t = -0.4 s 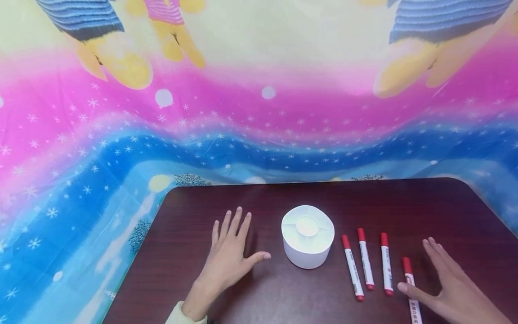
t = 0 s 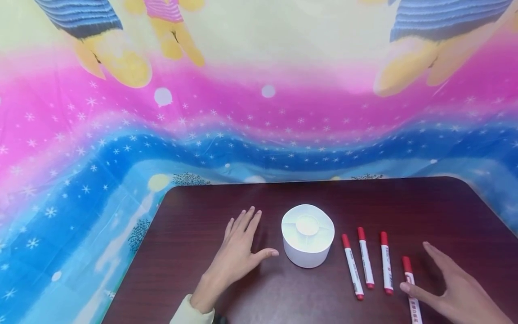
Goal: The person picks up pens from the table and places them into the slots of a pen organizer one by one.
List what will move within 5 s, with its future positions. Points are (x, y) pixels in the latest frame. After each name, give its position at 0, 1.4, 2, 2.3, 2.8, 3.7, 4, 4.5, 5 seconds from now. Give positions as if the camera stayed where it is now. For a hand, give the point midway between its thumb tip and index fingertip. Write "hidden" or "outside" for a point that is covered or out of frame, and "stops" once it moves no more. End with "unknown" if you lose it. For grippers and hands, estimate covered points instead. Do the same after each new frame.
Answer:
white marker with red cap: (412, 292) (412, 292) (411, 289) (412, 288) (412, 285) (393, 254) (385, 248) (375, 238) (367, 229)
left hand: (271, 231) (289, 230) (292, 231) (295, 233) stops
right hand: (420, 261) (417, 272) (413, 279) (409, 278) (409, 272) (393, 239) (384, 232) (378, 224) (373, 216)

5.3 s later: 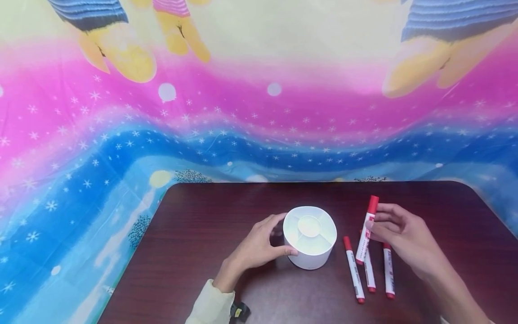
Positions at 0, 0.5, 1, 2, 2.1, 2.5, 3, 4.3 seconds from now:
white marker with red cap: (367, 230) (357, 224) (353, 217) (343, 206) (343, 206) (342, 208) (341, 207) (338, 211)
right hand: (373, 216) (364, 210) (360, 203) (350, 198) (351, 198) (349, 198) (348, 198) (344, 200)

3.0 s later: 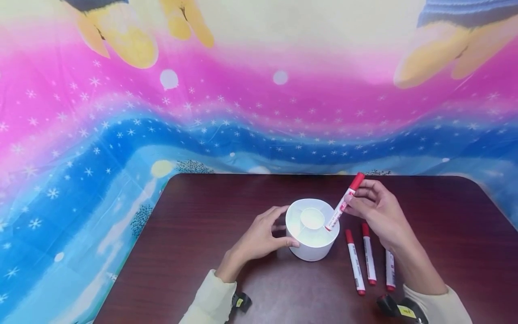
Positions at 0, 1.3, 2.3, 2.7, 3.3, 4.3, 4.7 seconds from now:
white marker with red cap: (345, 202) (341, 205) (300, 201) stops
right hand: (353, 192) (348, 194) (350, 194) (365, 199) (381, 210) (395, 228) (398, 235)

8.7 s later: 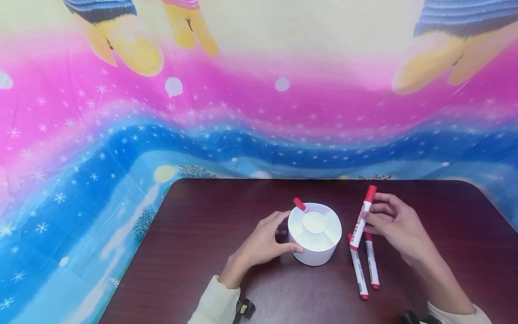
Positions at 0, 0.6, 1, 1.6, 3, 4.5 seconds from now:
white marker with red cap: (363, 218) (357, 210) (350, 206) (348, 205) (340, 210) (295, 231)
right hand: (369, 205) (363, 198) (356, 196) (352, 197) (344, 202) (368, 206)

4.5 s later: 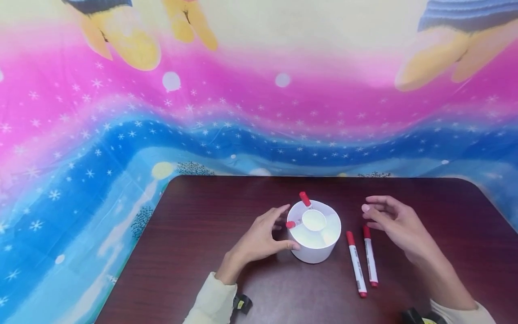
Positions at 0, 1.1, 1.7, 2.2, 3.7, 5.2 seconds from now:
white marker with red cap: (370, 256) (370, 256) (371, 256) (371, 249) (357, 217) (347, 204)
right hand: (368, 205) (378, 238) (371, 242) (373, 237) (361, 203) (352, 191)

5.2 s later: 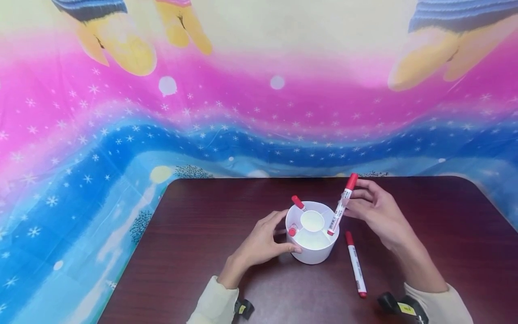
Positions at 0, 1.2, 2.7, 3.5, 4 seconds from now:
white marker with red cap: (342, 204) (339, 209) (319, 245) stops
right hand: (349, 191) (345, 199) (361, 203) (365, 219) (365, 230)

